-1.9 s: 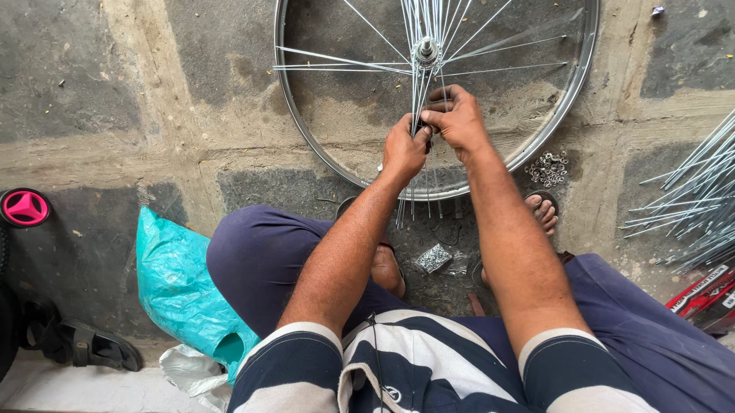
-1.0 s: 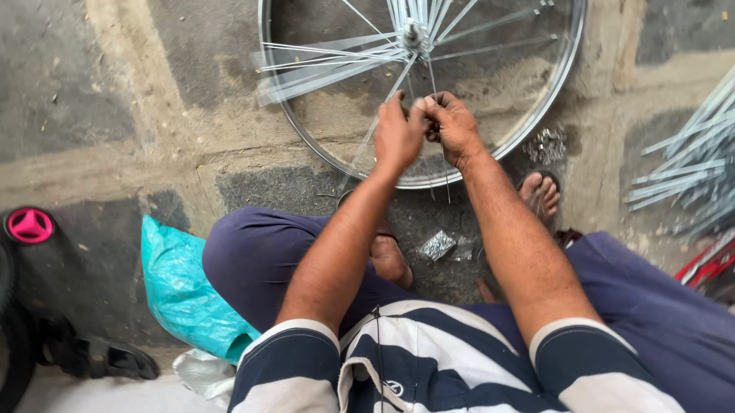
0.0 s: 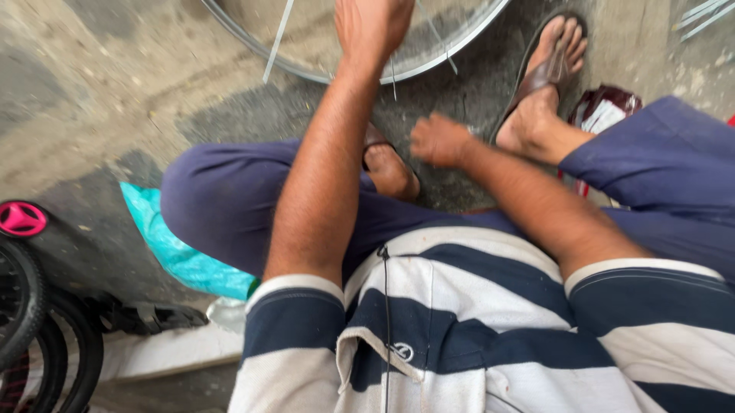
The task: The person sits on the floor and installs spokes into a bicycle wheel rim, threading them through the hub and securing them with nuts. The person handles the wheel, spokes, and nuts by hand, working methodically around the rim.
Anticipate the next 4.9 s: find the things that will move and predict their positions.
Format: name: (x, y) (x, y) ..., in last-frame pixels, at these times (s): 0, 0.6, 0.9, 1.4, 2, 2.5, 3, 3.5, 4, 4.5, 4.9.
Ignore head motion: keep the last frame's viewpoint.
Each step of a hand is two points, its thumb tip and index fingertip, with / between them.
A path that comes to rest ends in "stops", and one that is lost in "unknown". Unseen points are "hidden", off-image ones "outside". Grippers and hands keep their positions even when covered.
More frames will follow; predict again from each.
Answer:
small clear plastic packet of spoke nuts: (438, 148) (439, 133) (451, 141) (515, 130) (537, 176) (541, 158) (503, 157) (492, 168) (553, 125) (536, 95) (513, 64)
right hand: (429, 154)/(426, 150) (442, 123)/(432, 120) (455, 136)/(444, 130) (539, 96)/(549, 60) (544, 130)/(557, 108) (537, 137)/(539, 114) (519, 111)/(517, 97) (507, 145)/(521, 143) (607, 25)/(633, 24) (552, 20)/(550, 12) (545, 30)/(532, 20)

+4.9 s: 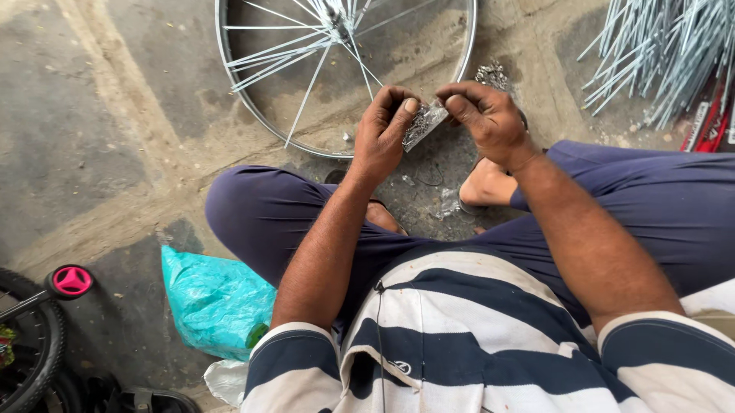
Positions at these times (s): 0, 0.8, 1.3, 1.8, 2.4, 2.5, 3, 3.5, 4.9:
silver bicycle wheel rim: (347, 46) (347, 46) (347, 46) (347, 46) (347, 46) (347, 46) (347, 46) (347, 46) (290, 95)
small clear plastic packet of spoke nuts: (423, 123) (432, 142) (423, 114) (521, 88) (522, 88) (522, 92) (533, 83) (528, 86) hidden
left hand: (413, 103)/(416, 103) (432, 125)/(435, 121) (423, 108)/(421, 103) (418, 110)/(414, 103) (428, 101)/(423, 97) (429, 104)/(424, 100) (414, 110)/(409, 106) (394, 101)/(391, 97) (388, 113)/(380, 117)
right hand: (449, 107)/(442, 103) (536, 24)/(532, 36) (411, 134)/(404, 93) (509, 95)/(513, 85) (530, 94)/(538, 90) (536, 90)/(542, 89) (551, 83)/(553, 76) (542, 93)/(543, 85) (424, 111)/(426, 110)

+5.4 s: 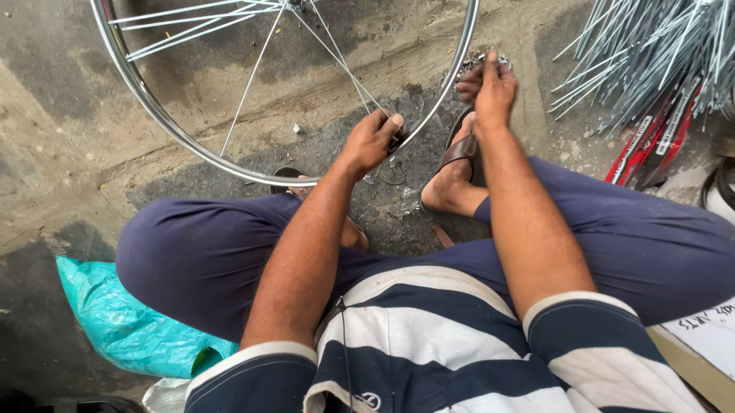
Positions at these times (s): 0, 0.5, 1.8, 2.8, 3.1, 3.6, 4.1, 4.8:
silver bicycle wheel rim: (285, 52) (297, 26) (296, 9) (291, 44) (289, 56) (290, 54) (292, 56) (291, 65)
wheel hub with loose spokes: (289, 5) outside outside outside (292, 6) (292, 6) (291, 10) (299, 23)
left hand: (401, 116)/(397, 129) (409, 114)/(406, 128) (411, 106)/(409, 121) (404, 115)/(407, 109) (407, 112)/(408, 106) (408, 112)/(406, 105) (406, 110)/(406, 104) (400, 100)/(406, 100)
right hand: (487, 57)/(476, 72) (463, 55)/(465, 62) (506, 49)/(513, 57) (453, 79)/(451, 78) (418, 104)/(417, 105) (421, 95)/(419, 97) (414, 116)/(410, 109) (411, 107)/(411, 101)

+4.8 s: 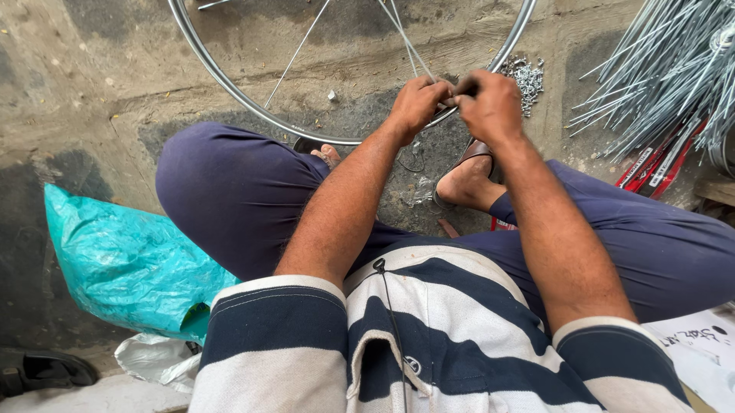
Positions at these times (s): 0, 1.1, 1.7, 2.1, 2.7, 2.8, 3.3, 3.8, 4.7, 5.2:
silver bicycle wheel rim: (351, 37) (357, 48) (358, 39) outside outside outside outside outside (353, 12) (352, 8)
wheel hub with loose spokes: (362, 3) (367, 18) (368, 6) outside outside outside outside outside outside outside
left hand: (448, 90)/(451, 92) (453, 90)/(442, 97) (454, 92)/(440, 99) (440, 94)/(432, 89) (456, 79)/(449, 89) (455, 79)/(445, 92) (459, 75)/(453, 84) (445, 68)/(439, 73) (447, 76)/(442, 85) (450, 80)/(443, 91)
right hand: (460, 96)/(461, 91) (459, 114)/(474, 108) (456, 112)/(472, 107) (447, 103)/(451, 98) (453, 96)/(455, 91) stops

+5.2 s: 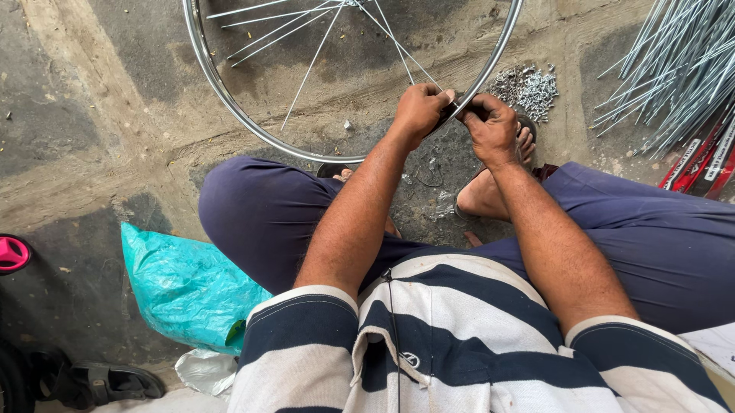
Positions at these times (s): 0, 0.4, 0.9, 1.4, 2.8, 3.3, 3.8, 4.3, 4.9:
wheel hub with loose spokes: (351, 3) (351, 1) outside outside outside (373, 1) (376, 6) outside (362, 3)
left hand: (453, 94)/(449, 105) (457, 99)/(452, 109) (456, 94)/(450, 103) (460, 89)/(453, 102) (471, 98)/(461, 111) (477, 97)/(469, 106) (480, 98)/(463, 116) (473, 105)/(474, 99) (473, 105)/(472, 104)
right hand: (459, 109)/(461, 104) (461, 109)/(462, 103) (455, 108)/(457, 104) (456, 107)/(461, 103) (530, 110)/(533, 102) (524, 110)/(526, 110) (506, 96)/(508, 97) (517, 88)/(517, 85) (487, 105)/(484, 98)

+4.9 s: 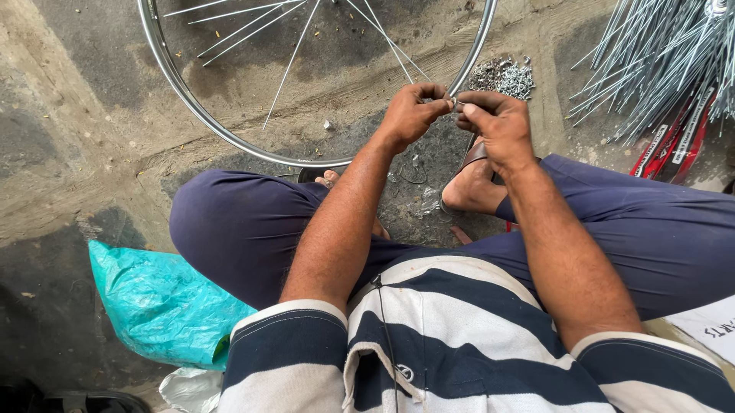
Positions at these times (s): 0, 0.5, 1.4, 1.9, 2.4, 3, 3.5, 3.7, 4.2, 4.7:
silver bicycle wheel rim: (316, 46) (314, 48) (332, 66) (350, 75) (325, 20) outside outside outside (333, 59) (331, 63)
wheel hub with loose spokes: (330, 2) (333, 8) (349, 33) (335, 13) outside outside outside outside (334, 24) (359, 24)
left hand: (449, 106)/(448, 105) (449, 108)/(449, 104) (407, 106)/(392, 71) (432, 96)/(420, 86) (370, 39)/(389, 31) outside (397, 4)/outside (405, 63)/(397, 26) (393, 93)/(385, 80) (429, 89)/(425, 91)
right hand: (464, 107)/(460, 99) (456, 107)/(457, 102) (477, 84)/(478, 73) (491, 75)/(496, 64) (485, 91)/(485, 79) (490, 93)/(494, 81) (492, 90)/(497, 78) (488, 79)/(493, 68) (473, 68)/(478, 59) (479, 91)/(488, 83)

